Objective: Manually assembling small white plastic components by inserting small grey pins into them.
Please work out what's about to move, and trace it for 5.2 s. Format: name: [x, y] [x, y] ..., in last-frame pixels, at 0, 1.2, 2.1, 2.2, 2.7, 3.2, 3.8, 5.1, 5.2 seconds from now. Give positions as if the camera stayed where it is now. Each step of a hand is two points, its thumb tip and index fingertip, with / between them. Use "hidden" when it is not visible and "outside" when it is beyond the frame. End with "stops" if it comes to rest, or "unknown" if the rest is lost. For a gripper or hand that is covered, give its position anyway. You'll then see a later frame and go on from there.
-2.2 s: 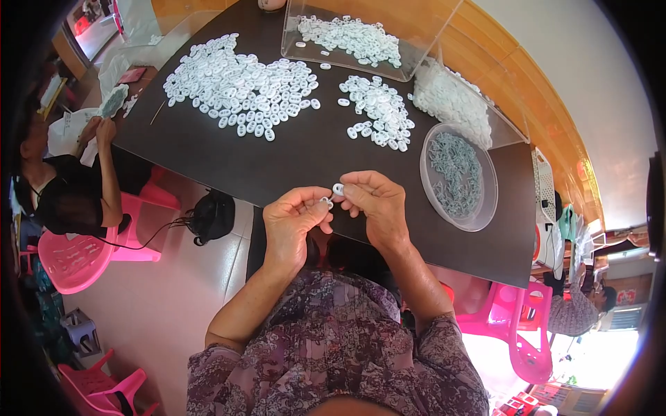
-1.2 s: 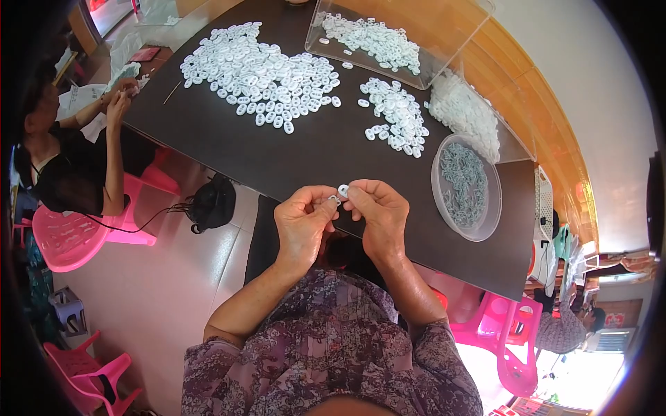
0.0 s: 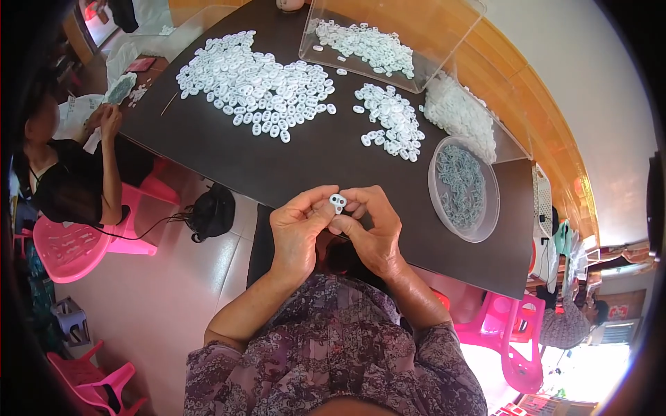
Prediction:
white oval plastic piece with grey pin: [338, 208] [336, 217] [333, 226] [333, 226] [332, 227] [332, 228] [362, 210] hidden hidden
white oval two-hole plastic piece: [337, 201] [338, 212] [335, 220] [335, 221] [333, 222] [333, 226] [362, 208] hidden hidden
left hand: [331, 202]/[335, 188] [331, 213]/[335, 197] [327, 221]/[330, 206] [326, 223]/[331, 208] [323, 223]/[328, 209] [323, 226]/[328, 215] [339, 210]/[346, 199] [369, 133]/[363, 134] [369, 131]/[362, 131]
right hand: [339, 218]/[344, 197] [336, 224]/[344, 205] [332, 231]/[341, 211] [332, 231]/[341, 213] [324, 235]/[340, 214] [325, 232]/[339, 217] [368, 210]/[375, 202] [491, 124]/[493, 118] [492, 128]/[495, 122]

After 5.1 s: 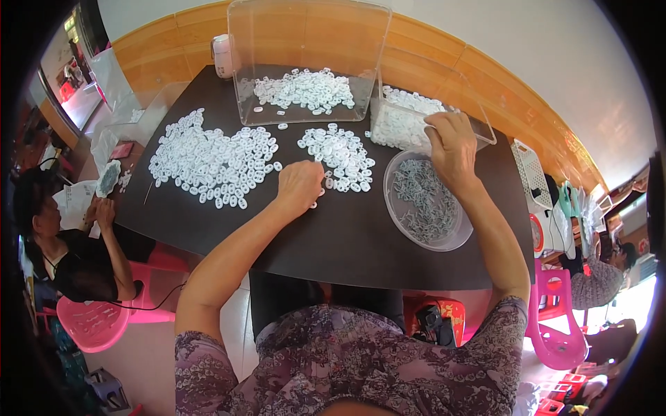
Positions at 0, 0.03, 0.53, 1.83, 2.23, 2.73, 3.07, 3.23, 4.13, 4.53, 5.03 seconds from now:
white oval two-hole plastic piece: hidden hidden hidden [335, 245] [324, 248] [319, 250] [318, 251] [318, 256] stops
small grey pin: hidden hidden hidden [345, 244] [325, 247] [323, 250] [324, 250] [321, 254] [318, 258] stops
left hand: [322, 175]/[317, 177] [322, 172]/[316, 174] [323, 168]/[320, 168] [328, 238]/[332, 240] [317, 244]/[321, 244] [313, 249]/[317, 248] [317, 251]/[318, 245] [313, 253]/[314, 248] [314, 259]/[316, 255] [318, 263]/[316, 259] [314, 261]/[315, 254]
right hand: [431, 127]/[430, 120] [433, 131]/[432, 125] [431, 186]/[431, 182] [355, 244]/[351, 240] [330, 253]/[325, 246] [332, 251]/[329, 245] [332, 252]/[328, 246] [330, 254]/[327, 249] [326, 258]/[324, 254] stops

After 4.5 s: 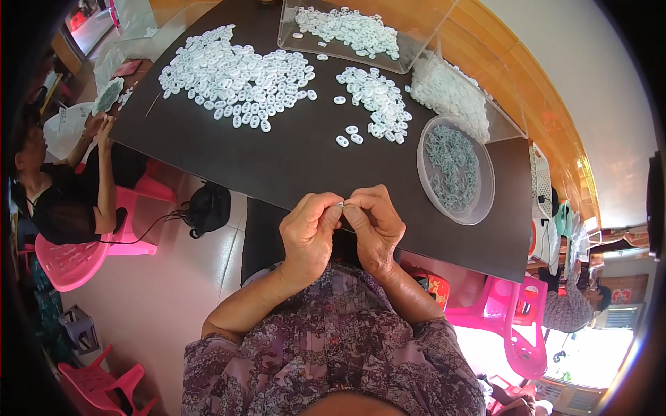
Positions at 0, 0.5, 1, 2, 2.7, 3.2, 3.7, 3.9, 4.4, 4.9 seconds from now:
white oval two-hole plastic piece: [340, 204] [338, 201] [335, 204] [318, 162] [330, 190] [328, 195] [327, 196] [327, 197] [334, 201] [341, 207]
small grey pin: [343, 204] [341, 202] [337, 204] [325, 163] [338, 188] [334, 192] [331, 193] hidden hidden hidden
white oval two-hole plastic piece: [342, 140] [342, 140] [342, 140] [338, 144] [349, 176] [340, 184] [336, 188] [334, 190] [337, 197] [342, 200]
left hand: [343, 208]/[341, 203] [337, 205]/[340, 197] [335, 206]/[337, 202] [318, 164]/[322, 156] [331, 193]/[333, 180] [329, 198]/[331, 186] [327, 198]/[330, 189] [328, 199]/[330, 187] [332, 201]/[337, 183] [335, 205]/[338, 189]
right hand: [350, 208]/[349, 205] [348, 206]/[346, 200] [344, 204]/[346, 203] [346, 152]/[342, 143] [356, 177]/[351, 172] [348, 184]/[344, 179] [342, 190]/[340, 183] [343, 194]/[341, 186] [343, 206]/[343, 193] [340, 217]/[346, 193]

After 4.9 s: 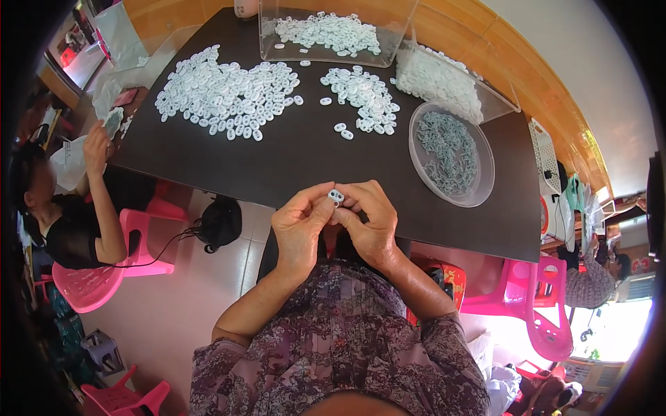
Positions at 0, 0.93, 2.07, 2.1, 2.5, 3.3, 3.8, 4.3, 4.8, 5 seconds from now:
white oval two-hole plastic piece: [336, 202] [340, 209] [346, 210] [346, 209] [346, 207] [335, 206] [332, 206] [351, 185] hidden hidden
white oval two-hole plastic piece: [336, 196] [340, 203] [346, 201] [346, 200] [347, 203] [334, 202] [331, 202] [351, 183] hidden hidden
left hand: [329, 201]/[332, 185] [332, 209]/[333, 192] [336, 208]/[336, 193] [336, 208]/[336, 193] [338, 210]/[340, 195] [325, 208]/[330, 196] [323, 207]/[327, 199] [330, 190]/[337, 178] [339, 131]/[344, 128] [336, 131]/[341, 125]
right hand: [337, 212]/[339, 188] [337, 214]/[346, 191] [337, 214]/[352, 187] [337, 214]/[352, 187] [337, 214]/[352, 192] [325, 212]/[338, 193] [323, 211]/[335, 194] [356, 188]/[358, 181] [478, 61]/[482, 59] [468, 56]/[470, 54]

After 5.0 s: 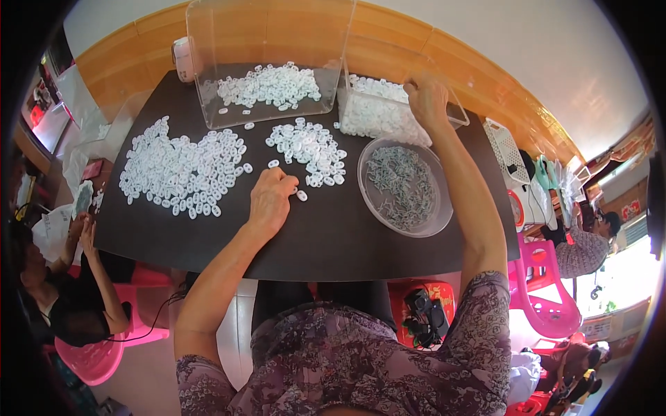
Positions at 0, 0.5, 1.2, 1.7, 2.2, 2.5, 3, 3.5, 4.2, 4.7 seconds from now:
left hand: [290, 189]/[294, 183] [308, 154]/[314, 146] [328, 148]/[319, 148] [318, 143]/[324, 148] [319, 149]/[320, 150] [304, 185]/[309, 184] [296, 188]/[302, 186] [318, 245]/[316, 242] [312, 242]/[313, 242] [311, 253]/[313, 245]
right hand: [407, 83]/[409, 80] [405, 152]/[404, 147] [414, 193]/[413, 186] [414, 203]/[415, 197] [401, 209]/[401, 204] [398, 215]/[398, 209] [399, 208]/[397, 204] [381, 196]/[380, 197] [376, 180]/[377, 179] [330, 253]/[329, 245]

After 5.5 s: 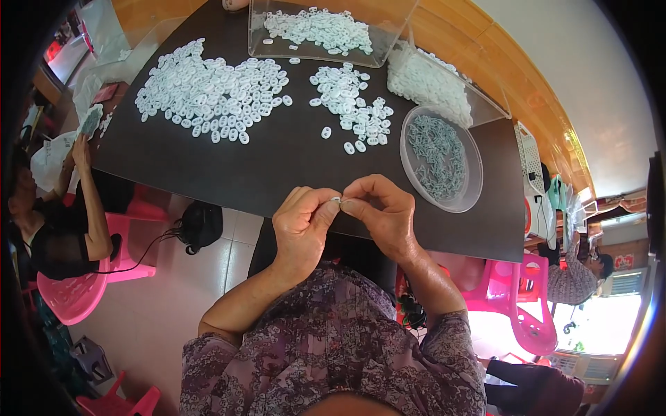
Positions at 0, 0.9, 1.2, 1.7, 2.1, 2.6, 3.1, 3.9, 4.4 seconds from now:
white oval two-hole plastic piece: [335, 199] [323, 194] [320, 192] [305, 180] [303, 182] [312, 185] [318, 193] stops
small grey pin: [341, 200] [327, 197] [323, 193] [312, 180] [311, 180] [319, 185] [325, 191] [320, 191] hidden
white oval two-hole plastic piece: [326, 133] [326, 133] [326, 133] [326, 133] [326, 142] [328, 180] [334, 184] [324, 184] [321, 189]
left hand: [339, 204]/[336, 199] [323, 197]/[323, 190] [322, 194]/[319, 189] [303, 181]/[307, 174] [301, 182]/[306, 175] [311, 186]/[315, 182] [317, 195]/[318, 186] stops
right hand: [344, 205]/[346, 195] [333, 198]/[333, 192] [328, 194]/[328, 193] [341, 137]/[329, 130] [332, 140]/[323, 137] [332, 179]/[324, 172] [340, 184]/[335, 173] [333, 186]/[328, 177] [330, 191]/[325, 183]

